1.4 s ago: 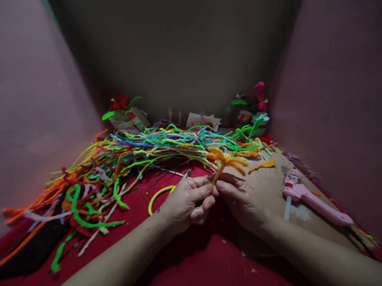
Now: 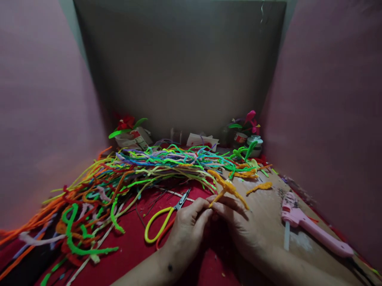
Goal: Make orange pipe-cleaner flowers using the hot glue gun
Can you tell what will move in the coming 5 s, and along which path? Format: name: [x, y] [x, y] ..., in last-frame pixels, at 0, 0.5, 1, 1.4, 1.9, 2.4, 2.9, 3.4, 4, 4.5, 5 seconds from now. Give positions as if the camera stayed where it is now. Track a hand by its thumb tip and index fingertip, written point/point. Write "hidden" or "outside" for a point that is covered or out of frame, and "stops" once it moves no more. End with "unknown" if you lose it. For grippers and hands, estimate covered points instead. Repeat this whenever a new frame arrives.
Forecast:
orange pipe-cleaner flower: [227, 188] [222, 185] [223, 185] [223, 186] [222, 186] [227, 187] [228, 188] [229, 188] [229, 188] [229, 188] [235, 188]
left hand: [214, 211]/[217, 216] [214, 207]/[211, 215] [214, 208]/[212, 217] [213, 210]/[213, 218] [213, 208]/[214, 227] [209, 208]/[216, 219] [211, 211]/[217, 217] [216, 213]/[212, 223] [215, 218]/[219, 222] [213, 215]/[219, 218] [214, 213]/[218, 221]

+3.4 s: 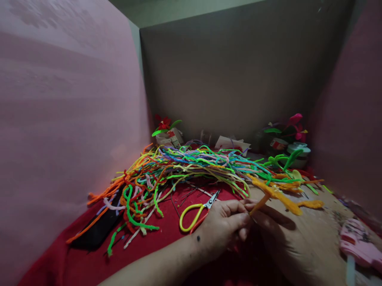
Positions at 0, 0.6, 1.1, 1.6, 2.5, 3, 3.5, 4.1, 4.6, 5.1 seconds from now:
left hand: [254, 216]/[248, 226] [253, 221]/[257, 227] [249, 218]/[256, 224] [251, 216]/[256, 226] [254, 218]/[259, 223] [248, 213]/[251, 222] [251, 212]/[249, 219] [251, 214]/[253, 222] stops
right hand: [257, 209]/[251, 209] [256, 213]/[251, 214] [256, 207]/[247, 211] [256, 211]/[250, 202] [255, 211]/[246, 204] [257, 204]/[248, 203] [256, 206]/[244, 199] [255, 208]/[243, 200] [256, 205]/[247, 202] [256, 207]/[242, 201]

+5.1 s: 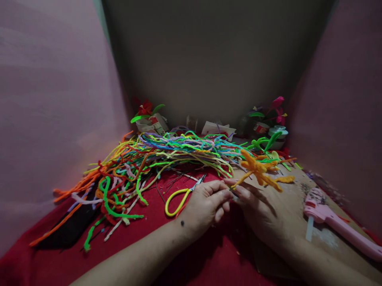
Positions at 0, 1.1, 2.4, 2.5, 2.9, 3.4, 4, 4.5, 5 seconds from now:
orange pipe-cleaner flower: [255, 170] [250, 170] [304, 186] [304, 185] [304, 186] [310, 177] [274, 167] [269, 172] [265, 170]
green pipe-cleaner leaf: hidden hidden [262, 150] [262, 150] [266, 149] [279, 145] [253, 169] [241, 172] [235, 164]
left hand: [233, 191]/[233, 201] [234, 194]/[229, 202] [250, 159]/[245, 155] [250, 159]/[244, 155] [255, 164]/[254, 165] [262, 164]/[255, 168] [233, 194]/[238, 187] [230, 189]/[230, 195] [232, 194]/[227, 194]
right hand: [238, 187]/[225, 183] [235, 188]/[227, 183] [276, 205]/[277, 204] [278, 207]/[278, 205] [281, 210]/[277, 207] [275, 198]/[264, 192] [254, 189]/[244, 181] [242, 193]/[236, 188] [242, 191]/[235, 186]

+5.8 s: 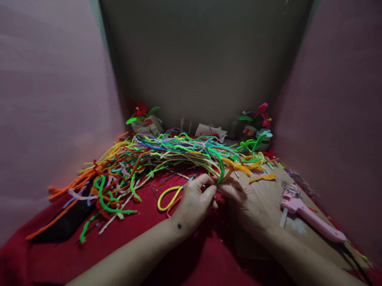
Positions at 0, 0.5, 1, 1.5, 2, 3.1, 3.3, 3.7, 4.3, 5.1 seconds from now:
orange pipe-cleaner flower: [235, 167] [238, 171] [235, 169] [235, 171] [236, 181] [236, 168] [237, 170] [230, 163] [237, 171] [242, 177]
green pipe-cleaner leaf: [221, 167] [222, 167] [220, 169] [222, 173] [223, 181] [231, 178] [234, 180] [237, 173] [224, 171] [228, 172]
left hand: [216, 188]/[216, 194] [214, 190]/[219, 195] [215, 190]/[216, 193] [218, 194]/[213, 195] [215, 204]/[209, 204] [217, 189]/[216, 197] [217, 190]/[214, 199] [220, 194]/[212, 203] [215, 193]/[215, 200] [218, 197]/[219, 201]
right hand: [219, 182]/[211, 178] [219, 187]/[211, 177] [220, 189]/[212, 180] [220, 188]/[216, 183] [216, 192]/[213, 174] [221, 191]/[214, 182] [221, 189]/[215, 186] [220, 191]/[217, 183] [218, 189]/[215, 181] [219, 189]/[217, 184]

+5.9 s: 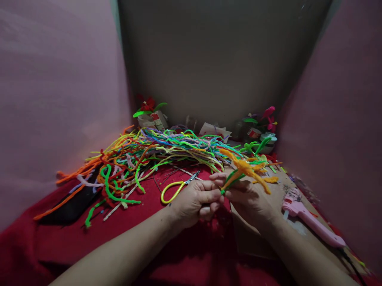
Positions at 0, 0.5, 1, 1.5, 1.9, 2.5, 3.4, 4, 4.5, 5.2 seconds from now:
orange pipe-cleaner flower: [244, 168] [240, 161] [241, 155] [244, 166] [242, 165] [241, 167] [242, 166] [238, 161] stops
green pipe-cleaner leaf: [236, 179] [235, 169] [248, 162] [233, 169] [227, 162] [228, 163] [229, 165] [236, 170] [234, 173] [248, 172]
left hand: [226, 193]/[223, 198] [216, 182]/[221, 185] [223, 174]/[221, 184] [223, 185]/[224, 189] [222, 182]/[217, 190] [220, 185]/[218, 195] [219, 185]/[222, 186] [221, 183]/[221, 192] [216, 182]/[220, 186] [221, 184]/[222, 192]
right hand: [225, 193]/[219, 180] [222, 177]/[216, 169] unknown

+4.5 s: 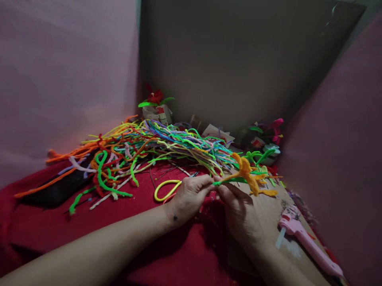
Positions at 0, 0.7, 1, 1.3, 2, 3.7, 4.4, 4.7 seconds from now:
green pipe-cleaner leaf: [236, 180] [252, 181] [247, 186] [242, 179] [240, 174] [240, 176] [238, 183] [240, 184]

